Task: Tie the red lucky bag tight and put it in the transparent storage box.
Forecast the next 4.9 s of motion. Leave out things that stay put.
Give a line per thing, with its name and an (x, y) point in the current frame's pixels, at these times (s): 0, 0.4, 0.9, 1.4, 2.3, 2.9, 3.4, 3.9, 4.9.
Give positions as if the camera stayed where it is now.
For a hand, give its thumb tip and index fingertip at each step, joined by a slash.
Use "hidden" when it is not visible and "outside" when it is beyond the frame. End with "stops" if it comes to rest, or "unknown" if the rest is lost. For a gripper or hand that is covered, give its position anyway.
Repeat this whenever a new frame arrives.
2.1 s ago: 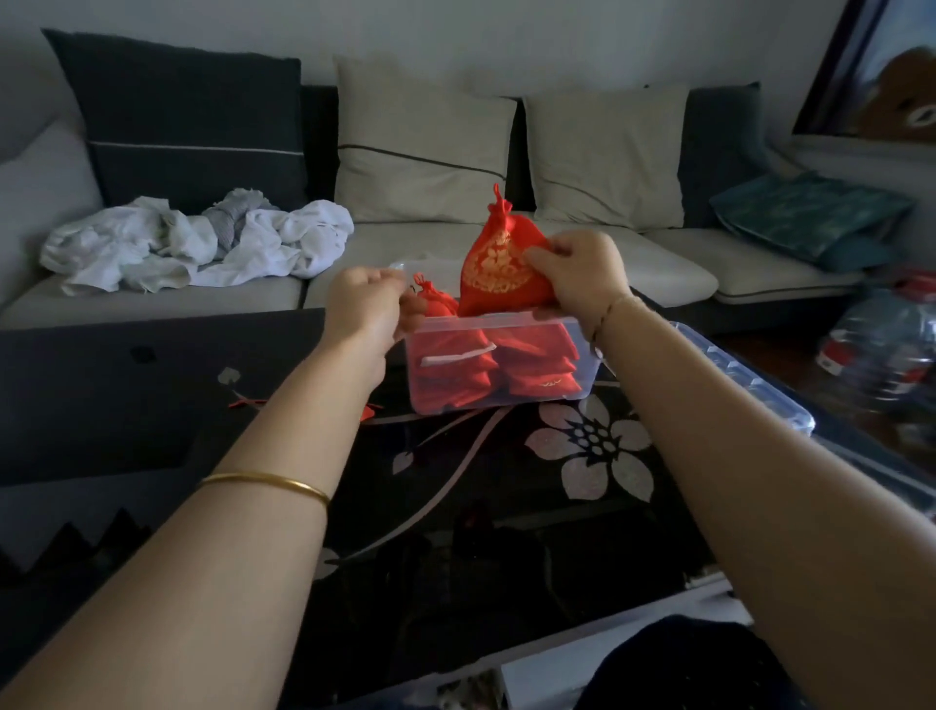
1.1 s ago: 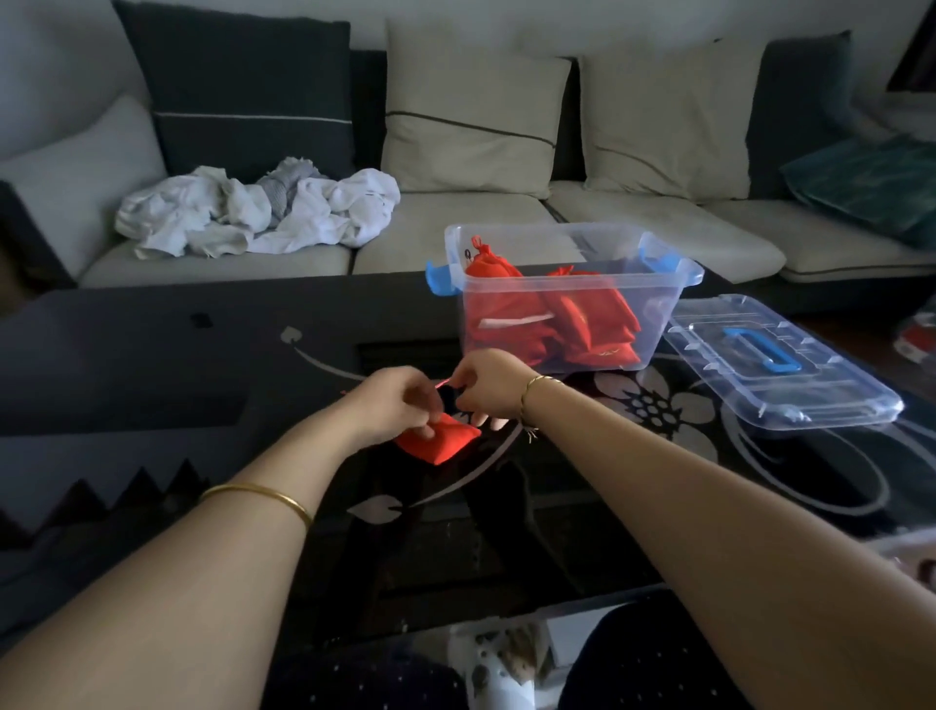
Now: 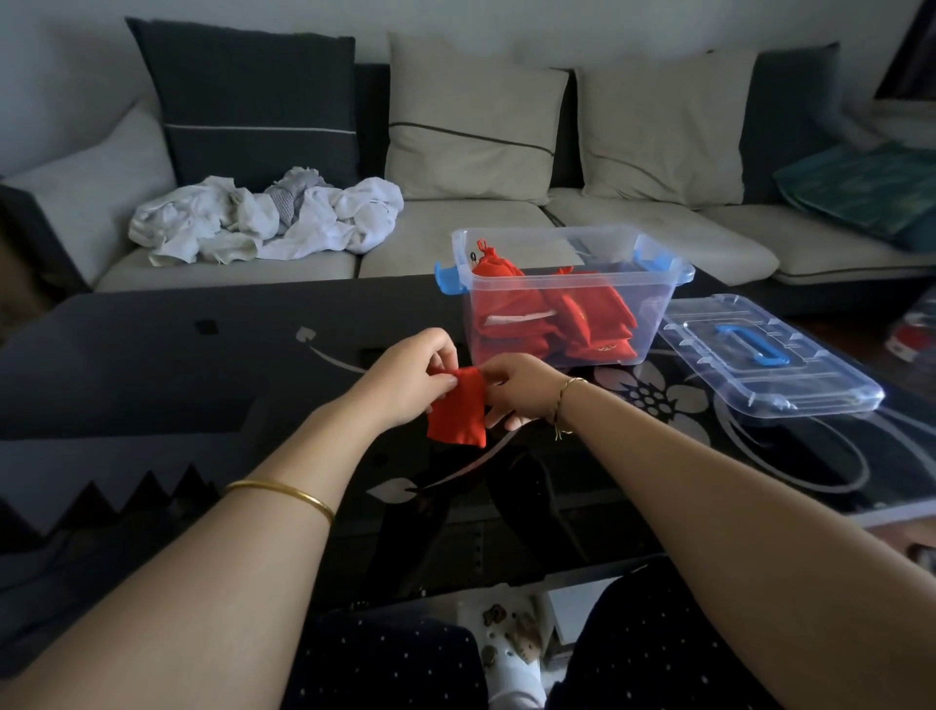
small red drawstring bag: (458, 407) (451, 404) (445, 410) (466, 395) (479, 378) (467, 417) (463, 406) (483, 411) (466, 389)
left hand: (456, 373)/(456, 368) (447, 375)/(447, 370) (395, 370)/(406, 363) (366, 357)/(373, 367) (383, 284)/(400, 307) (492, 326)/(493, 334) (469, 315)/(479, 313) (473, 323)/(492, 311) (432, 320)/(439, 335)
right hand: (489, 394)/(465, 394) (506, 365)/(496, 372) (531, 353)/(516, 354) (553, 343)/(552, 341) (584, 312)/(573, 322) (496, 253)/(479, 289) (482, 319)/(492, 342) (488, 330)/(467, 333) (529, 302)/(529, 318)

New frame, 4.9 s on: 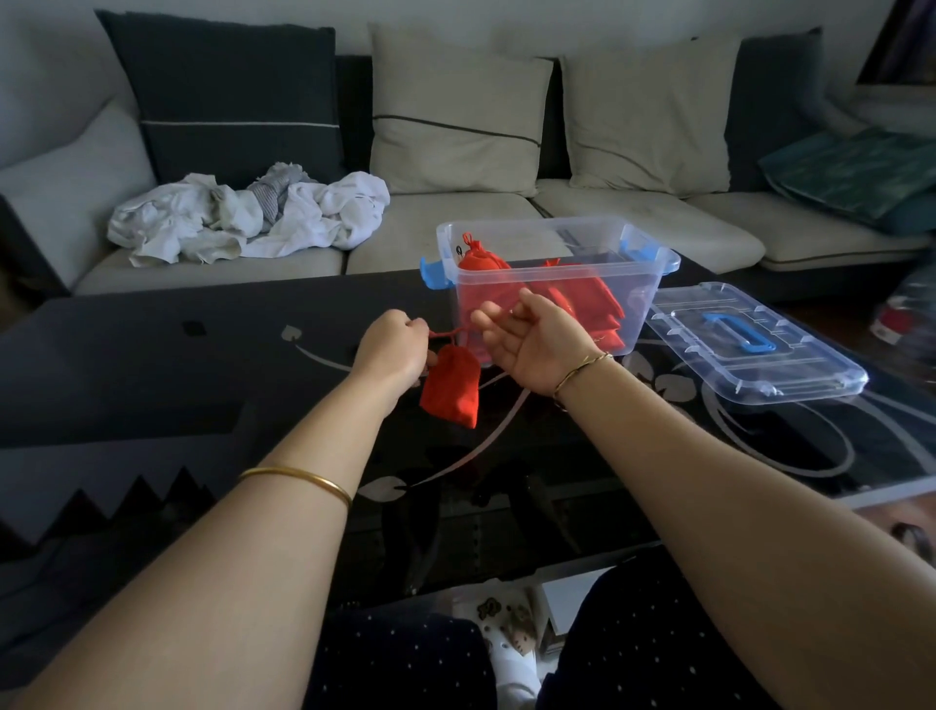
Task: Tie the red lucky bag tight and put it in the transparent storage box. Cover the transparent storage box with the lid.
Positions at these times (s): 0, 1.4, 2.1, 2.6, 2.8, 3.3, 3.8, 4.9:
small red drawstring bag: (452, 385) (466, 404) (442, 395) (463, 379) (456, 389) (474, 372) (478, 370) (550, 265)
left hand: (417, 316)/(425, 331) (463, 341)/(468, 345) (444, 336)/(451, 339) (424, 332)/(430, 335) (430, 321)/(429, 309) (470, 337)/(468, 334) (447, 319)/(450, 329) (512, 230)/(520, 234)
right hand: (515, 295)/(515, 311) (478, 341)/(466, 344) (453, 347)/(453, 341) (451, 336)/(448, 350) (461, 340)/(467, 356) (470, 333)/(482, 337) (509, 336)/(515, 338) (609, 201)/(593, 193)

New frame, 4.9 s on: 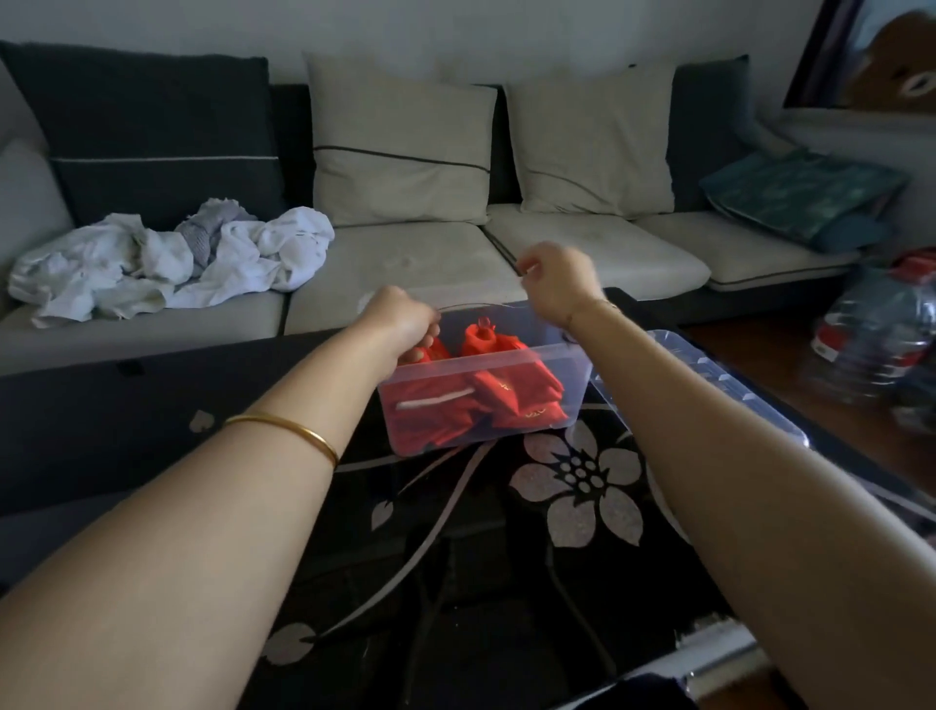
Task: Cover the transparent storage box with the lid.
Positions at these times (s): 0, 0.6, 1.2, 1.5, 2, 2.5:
transparent lid with blue handle: (720, 386) (689, 401) (660, 266) (481, 299) (473, 315) (469, 314)
left hand: (433, 316)/(439, 324) (439, 310)/(456, 309) (410, 292)/(419, 279) (355, 294)/(329, 284) (375, 335)/(366, 348) (378, 340)/(348, 343)
right hand: (538, 276)/(522, 264) (640, 429)/(637, 404) (660, 323)/(657, 302) (573, 319)/(543, 306) (595, 310)/(576, 299) (590, 321)/(632, 295)

